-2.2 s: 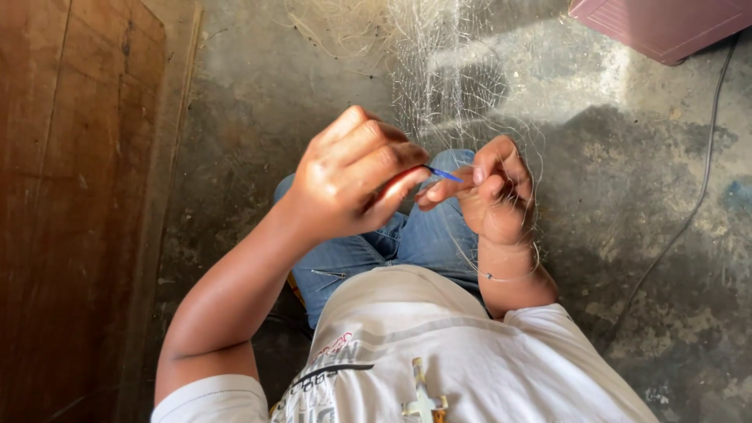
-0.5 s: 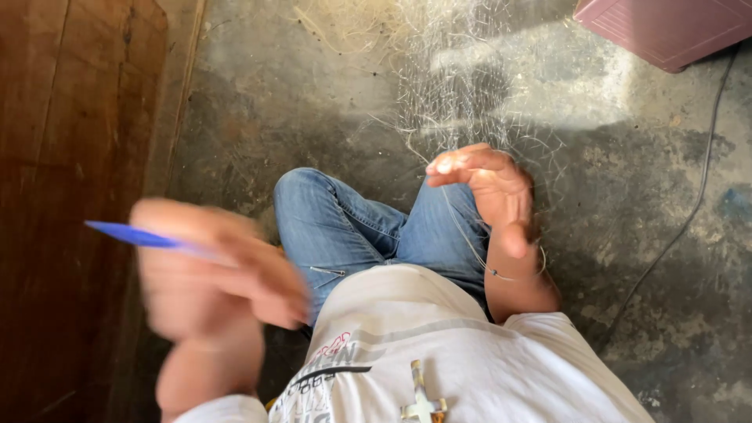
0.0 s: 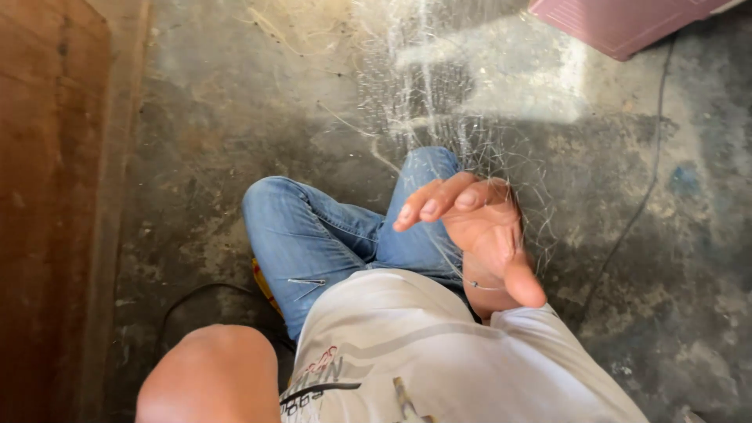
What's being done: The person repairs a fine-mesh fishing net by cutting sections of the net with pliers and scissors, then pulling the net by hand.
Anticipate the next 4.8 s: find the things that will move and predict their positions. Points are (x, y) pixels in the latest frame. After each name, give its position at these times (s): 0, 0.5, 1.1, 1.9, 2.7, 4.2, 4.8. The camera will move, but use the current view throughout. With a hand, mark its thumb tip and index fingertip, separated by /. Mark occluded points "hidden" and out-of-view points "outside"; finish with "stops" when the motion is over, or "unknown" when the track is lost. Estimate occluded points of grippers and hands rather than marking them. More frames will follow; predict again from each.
blue plastic netting needle: hidden hidden (418, 213) (443, 205) (434, 207) (481, 196) (484, 226)
fine-mesh translucent fishing net: (447, 112) (437, 108) (429, 110) (441, 112) (443, 110) (471, 111) (483, 116)
right hand: (530, 297)/(462, 206) (492, 276)/(467, 192) (518, 262)/(486, 184) (492, 269)/(499, 200) (554, 279)/(524, 260) (607, 280)/(553, 256) (630, 284)/(600, 259)

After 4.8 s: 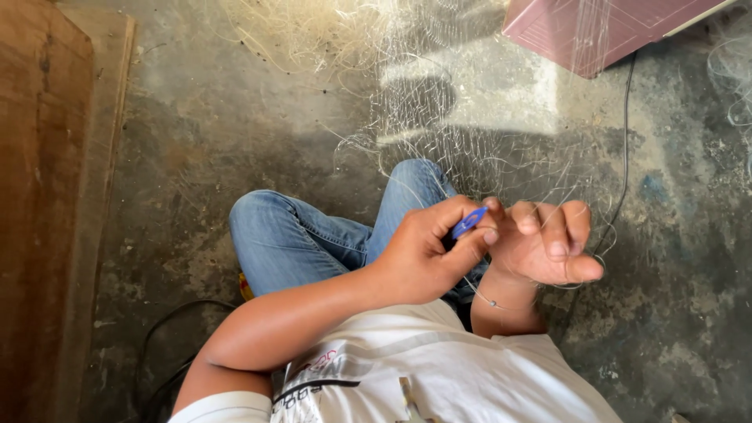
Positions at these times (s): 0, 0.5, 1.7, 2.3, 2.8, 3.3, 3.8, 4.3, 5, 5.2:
blue plastic netting needle: (463, 226) (459, 188) hidden (464, 304) (480, 220) (491, 232) (419, 197) (417, 208) (452, 244) (462, 268)
fine-mesh translucent fishing net: (458, 123) (476, 125) (460, 113) (446, 127) (439, 122) (435, 121) stops
left hand: (492, 230)/(488, 234) (474, 194)/(476, 187) (408, 415)/(418, 405) (437, 292)/(459, 282) (450, 237)/(469, 216) (486, 235)/(490, 219) (429, 221)/(429, 213) (403, 198)/(406, 199) (439, 243)/(449, 236) (442, 268)/(455, 261)
right hand: (599, 275)/(571, 253) (638, 296)/(591, 267) (604, 270)/(576, 258) (574, 255)/(541, 240) (553, 258)/(522, 246) (537, 244)/(508, 239) (556, 209)/(523, 220) (565, 198)/(531, 215) (564, 210)/(528, 226) (566, 212)/(525, 229)

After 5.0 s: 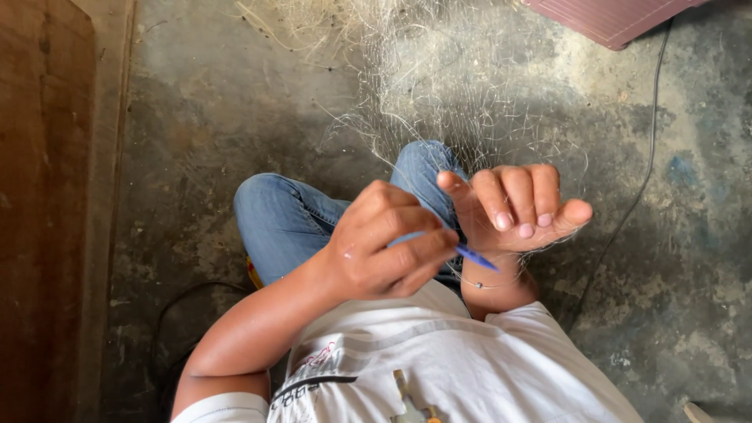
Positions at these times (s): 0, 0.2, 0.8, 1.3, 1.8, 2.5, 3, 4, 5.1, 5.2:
blue plastic netting needle: (462, 250) (472, 276) (425, 382) (366, 307) (388, 270) (363, 259) (318, 260) (347, 323) (473, 215) (469, 210)
fine-mesh translucent fishing net: (437, 112) (440, 112) (439, 111) (439, 114) (441, 111) (438, 105) (435, 105) (438, 96) (435, 102) (435, 102)
left hand: (447, 248)/(459, 240) (450, 276)/(465, 268) (439, 395)/(440, 389) (359, 306)/(376, 292) (386, 279)/(396, 265) (360, 272)/(366, 255) (316, 272)/(329, 254) (436, 390)/(407, 356) (441, 210)/(459, 206) (444, 205)/(458, 197)
right hand: (589, 210)/(547, 227) (591, 213)/(544, 230) (580, 212)/(535, 224) (570, 216)/(533, 226) (547, 197)/(527, 214) (561, 174)/(539, 196) (556, 188)/(532, 205) (503, 205)/(504, 202) (512, 219)/(506, 206) (518, 217)/(514, 205)

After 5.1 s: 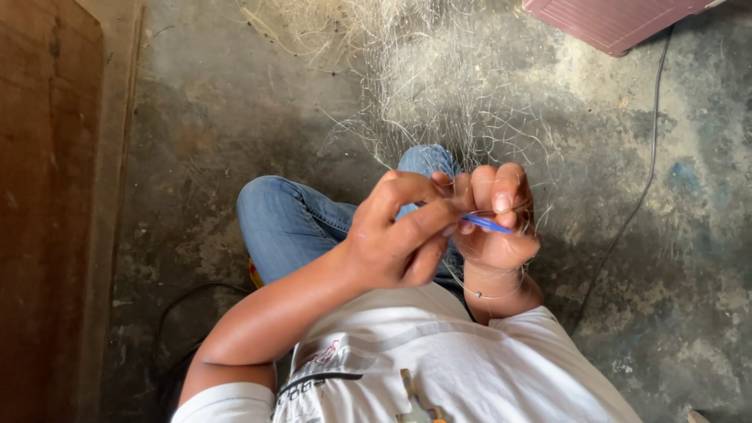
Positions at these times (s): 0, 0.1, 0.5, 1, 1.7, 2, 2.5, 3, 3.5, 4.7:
blue plastic netting needle: (474, 220) (470, 214) (473, 214) (293, 212) (360, 250) (393, 258) (347, 171) (315, 201) (313, 182) (355, 171)
fine-mesh translucent fishing net: (437, 108) (437, 109) (435, 105) (433, 106) (430, 108) (426, 109) (411, 106) (398, 115) (434, 111) (521, 137)
left hand: (442, 214)/(460, 210) (445, 209)/(459, 202) (453, 216)/(463, 201) (281, 231)/(278, 201) (364, 258)/(368, 241) (400, 251)/(415, 235) (366, 188)/(368, 191) (345, 208)/(347, 209) (341, 190)/(345, 189) (384, 176)/(375, 137)
right hand: (512, 224)/(507, 211) (518, 222)/(514, 210) (512, 210)/(509, 201) (542, 224)/(509, 213) (567, 227)/(507, 226) (594, 209)/(531, 213) (602, 198)/(556, 154) (541, 159)/(666, 96) (632, 196)/(509, 147) (667, 281)/(567, 215)

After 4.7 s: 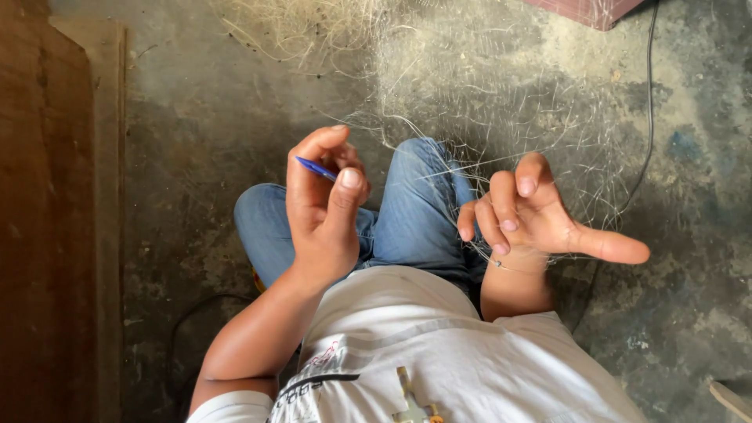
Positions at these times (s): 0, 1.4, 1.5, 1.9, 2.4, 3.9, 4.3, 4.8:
blue plastic netting needle: (323, 173) (395, 215) (397, 219) (399, 231) (397, 230) (354, 328) (366, 172) (445, 200)
fine-mesh translucent fishing net: (482, 123) (472, 117) (470, 116) (462, 111) (454, 107) (451, 103) (438, 92) (437, 93)
left hand: (351, 175)/(340, 137) (439, 216)/(449, 209) (443, 216)/(450, 214) (445, 224)/(453, 224) (438, 224)/(448, 222) (367, 316)/(384, 296) (425, 187)/(439, 153) (465, 210)/(482, 200)
right hand: (644, 253)/(535, 196) (645, 245)/(563, 152) (643, 243)/(558, 155) (652, 244)/(580, 208) (648, 220)/(586, 191) (609, 225)/(525, 193) (595, 243)/(516, 216) (574, 240)/(496, 218)

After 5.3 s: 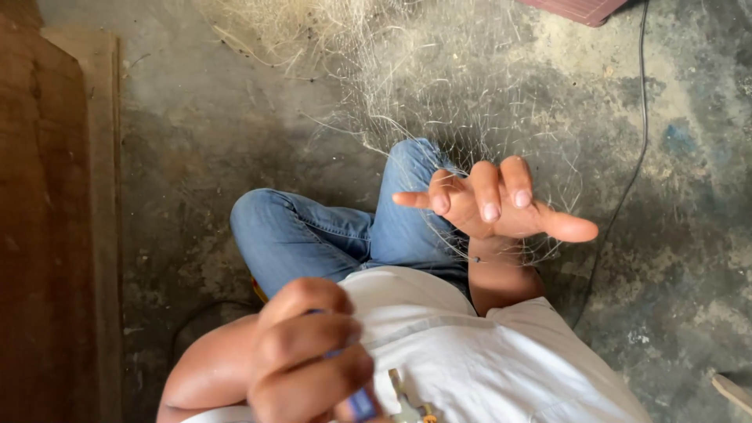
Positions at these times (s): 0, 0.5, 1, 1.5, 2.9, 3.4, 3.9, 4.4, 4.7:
blue plastic netting needle: (343, 370) (502, 333) (472, 190) (466, 281) (455, 357) (456, 353) (458, 353) (462, 360) (537, 339)
fine-mesh translucent fishing net: (447, 108) (433, 101) (442, 95) (458, 90) (481, 99) (479, 98) (474, 99) (471, 101) (458, 94)
left hand: (388, 410)/(365, 370) (501, 328)/(510, 330) (454, 195)/(466, 174) (453, 275)/(475, 262) (452, 364)/(469, 355) (447, 356)/(468, 350) (447, 353)/(469, 348) (454, 357)/(477, 355) (531, 349)/(547, 334)
right hand: (595, 232)/(518, 208) (553, 242)/(511, 193) (529, 252)/(512, 201) (549, 227)/(517, 206) (554, 251)/(530, 213) (559, 253)/(526, 213) (566, 253)/(530, 215) (556, 239)/(499, 207) (472, 229)/(475, 190)

